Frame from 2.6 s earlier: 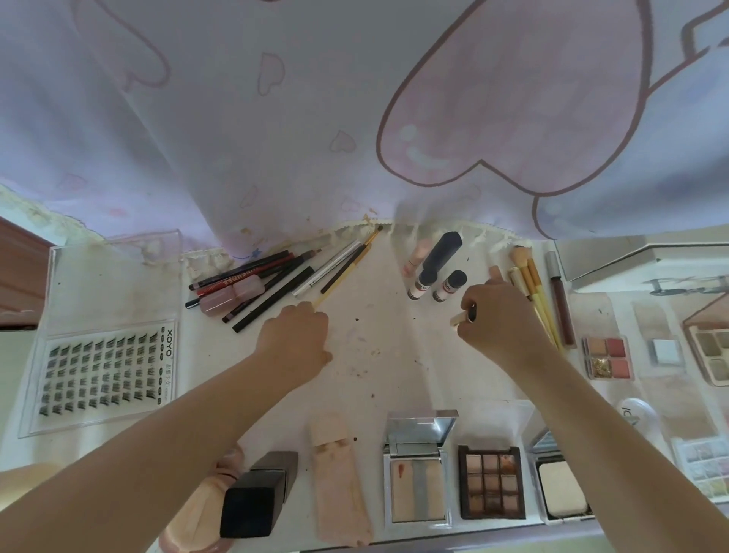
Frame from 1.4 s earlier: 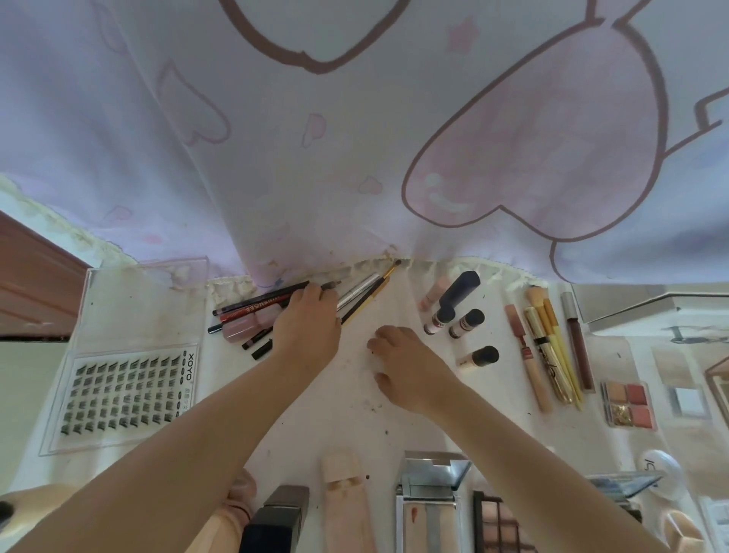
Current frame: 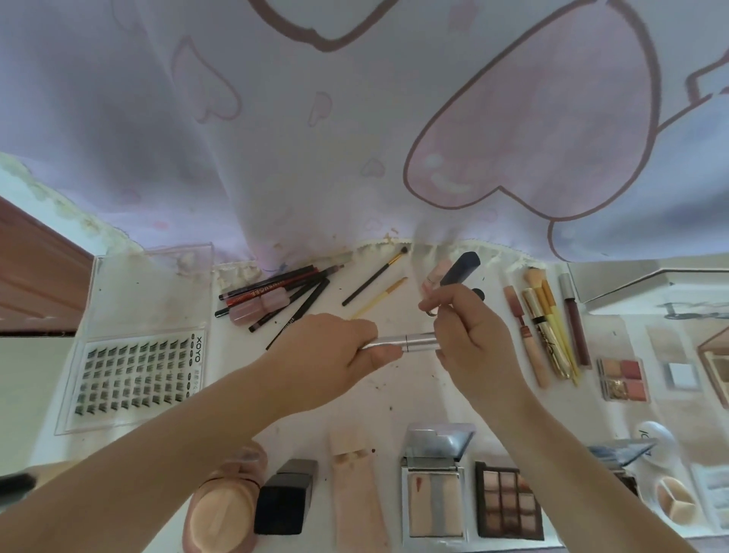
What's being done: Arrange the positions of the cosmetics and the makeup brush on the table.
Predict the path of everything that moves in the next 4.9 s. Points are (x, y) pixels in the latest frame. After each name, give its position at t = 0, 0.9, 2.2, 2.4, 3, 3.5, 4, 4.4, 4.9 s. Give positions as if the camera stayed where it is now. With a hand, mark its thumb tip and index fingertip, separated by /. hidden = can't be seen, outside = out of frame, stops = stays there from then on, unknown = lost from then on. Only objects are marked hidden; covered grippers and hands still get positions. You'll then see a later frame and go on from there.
silver cosmetic pen: (393, 343) (469, 354) (661, 304) (667, 312) (630, 322) (568, 334) (513, 343) (530, 352) (530, 352)
left hand: (397, 352)/(358, 357) (450, 347)/(432, 363) (632, 301)/(604, 318) (645, 308)/(634, 331) (596, 322)/(586, 352) (558, 341)/(554, 369) (516, 344)/(510, 369) (517, 353)/(496, 358) (390, 317)/(374, 317)
right hand: (440, 308)/(421, 313) (499, 361)/(495, 363) (673, 300)/(697, 289) (683, 282)/(696, 316) (625, 315)/(642, 310) (591, 308)/(575, 282) (552, 339)/(533, 315) (550, 339)/(531, 316) (482, 303)/(470, 288)

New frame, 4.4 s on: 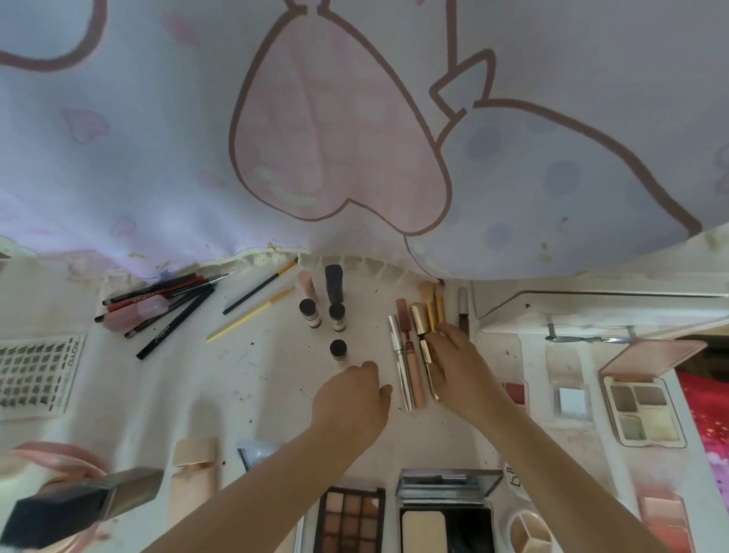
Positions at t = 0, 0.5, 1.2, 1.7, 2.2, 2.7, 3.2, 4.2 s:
long black pencil with clear cap: (174, 307) (174, 307) (182, 292) (165, 286) (216, 332) (153, 311) (228, 367) (381, 317)
left hand: (386, 370)/(371, 374) (224, 331)/(220, 329) (138, 305)/(145, 298) (167, 289)/(167, 298) (224, 339)/(205, 328) (202, 307)/(152, 324) (264, 364)/(215, 381) (379, 329)/(395, 325)
right hand: (427, 357)/(416, 331) (308, 320)/(301, 305) (216, 278)/(219, 267) (226, 293)/(230, 294) (243, 353)/(281, 338) (366, 396)/(411, 385) (337, 397)/(343, 382) (449, 339)/(443, 325)

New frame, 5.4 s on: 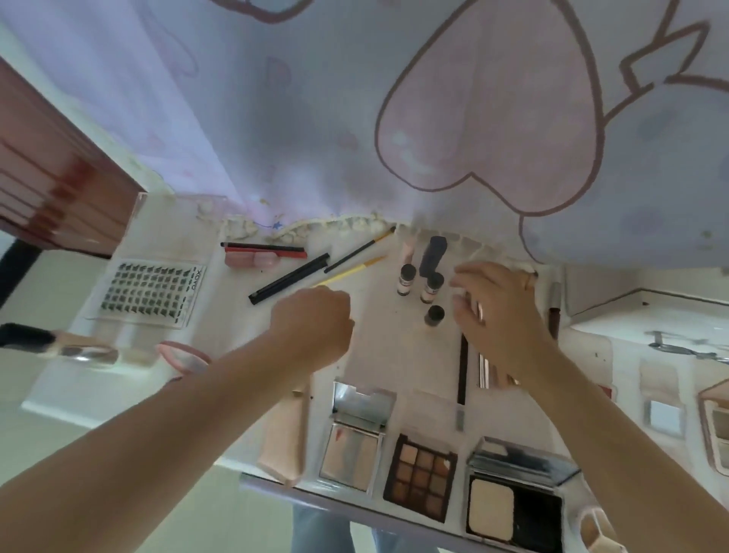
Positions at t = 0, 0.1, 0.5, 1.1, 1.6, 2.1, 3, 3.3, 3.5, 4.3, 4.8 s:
black eyeliner pen with lettering: (289, 282) (289, 282) (289, 282) (296, 282) (324, 248) (463, 257) (498, 319) (494, 321) (485, 319) (450, 331) (450, 331)
left hand: (350, 306)/(336, 305) (313, 276)/(304, 275) (246, 273)/(257, 263) (272, 284)/(276, 270) (303, 241)/(287, 266) (420, 257)/(383, 274) (475, 337)/(484, 348) (471, 331)/(484, 338) (474, 330)/(477, 328) (412, 357)/(410, 353) (233, 285)/(236, 268)
right hand: (458, 304)/(451, 289) (417, 287)/(410, 275) (306, 263)/(306, 254) (312, 275)/(312, 271) (371, 252)/(347, 264) (518, 264)/(500, 251) (527, 295)/(510, 266) (525, 300)/(510, 282) (516, 303)/(498, 286) (501, 329)/(490, 320) (324, 274)/(328, 268)

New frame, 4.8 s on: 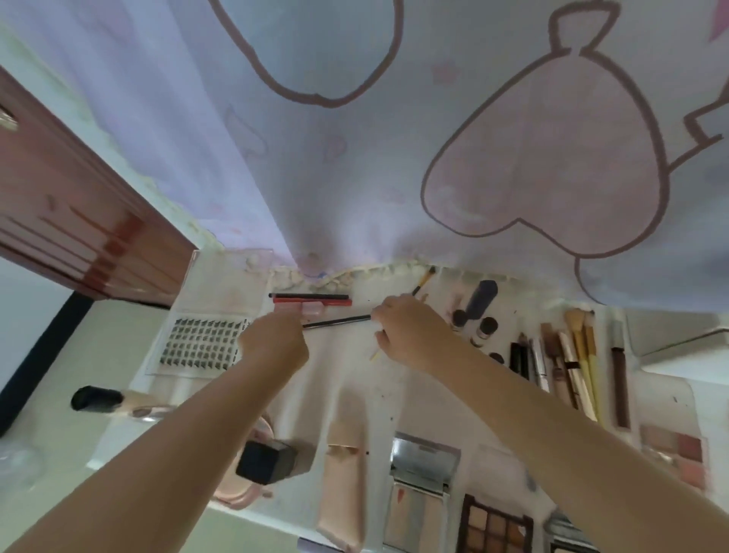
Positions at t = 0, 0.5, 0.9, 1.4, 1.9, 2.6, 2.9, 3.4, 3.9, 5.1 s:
slim black eyeliner pen: (336, 322) (323, 310) (346, 294) (373, 318) (382, 323) (394, 360) (464, 348) (546, 379) (529, 400) (442, 386)
left hand: (287, 337)/(287, 319) (310, 318)/(306, 289) (341, 289)/(329, 292) (392, 329)/(349, 328) (389, 329)/(344, 330) (393, 357)/(379, 364) (443, 358)/(450, 367) (517, 378)/(513, 385) (497, 391)/(485, 409) (303, 312)/(312, 297)
right hand: (375, 323)/(377, 316) (348, 301)/(349, 297) (381, 294)/(377, 303) (407, 321)/(411, 335) (476, 347)/(463, 339) (440, 361)/(430, 345) (536, 366)/(549, 316) (586, 397)/(570, 377) (568, 401)/(551, 391) (399, 343)/(396, 316)

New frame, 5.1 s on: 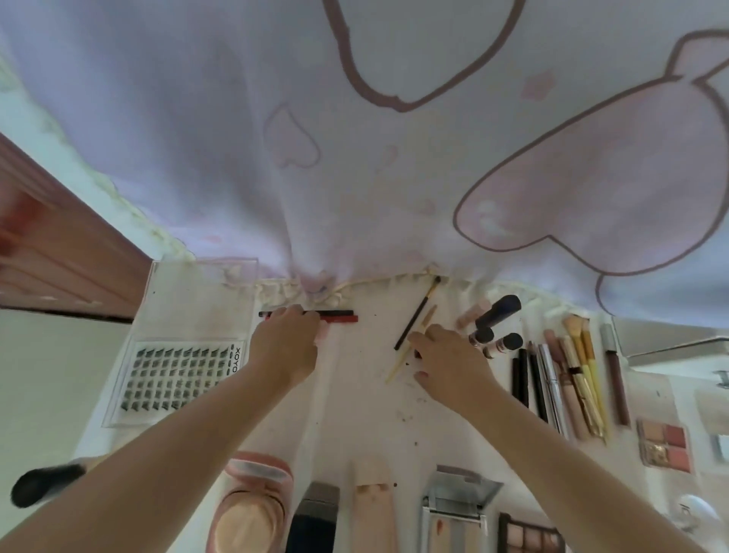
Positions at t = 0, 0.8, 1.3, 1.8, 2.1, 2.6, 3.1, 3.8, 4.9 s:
pink lip gloss tube: (290, 329) (290, 329) (304, 337) (318, 345) (355, 324) (411, 337) (490, 373) (505, 390) (456, 368)
left hand: (307, 334)/(313, 315) (341, 339)/(345, 317) (306, 345)/(313, 322) (305, 342)/(306, 325) (349, 330)/(341, 313) (395, 334)/(388, 351) (471, 370)/(470, 377) (480, 385)/(487, 397) (461, 381)/(459, 370)
right hand: (418, 363)/(409, 332) (495, 372)/(497, 360) (438, 371)/(445, 355) (331, 336)/(337, 327) (369, 293)/(356, 329) (446, 317)/(429, 339) (519, 349)/(500, 374) (541, 376)/(525, 375) (521, 395)/(527, 359)

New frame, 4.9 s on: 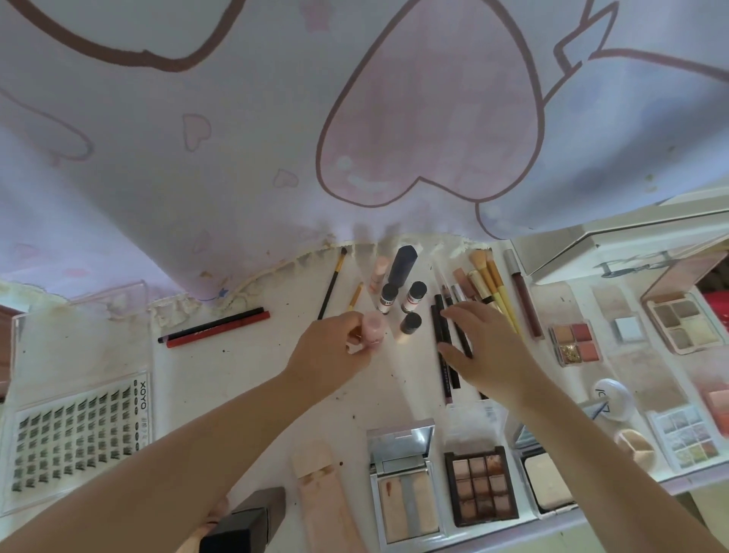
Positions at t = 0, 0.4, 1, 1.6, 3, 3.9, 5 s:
pink lip gloss tube: (370, 331) (391, 330) stops
red cosmetic pencil: (218, 331) (218, 331) (218, 331) (220, 328) (298, 275) (434, 306) (426, 351)
left hand: (377, 342)/(375, 332) (397, 335)/(387, 330) (398, 337)/(389, 327) (259, 322)/(254, 299) (318, 259)/(280, 274) (476, 312)/(432, 300) (433, 354)/(422, 357)
right hand: (434, 337)/(434, 301) (428, 360)/(429, 309) (429, 361)/(428, 310) (375, 296)/(373, 279) (487, 272)/(490, 287) (503, 298)/(494, 304) (428, 312)/(410, 308)

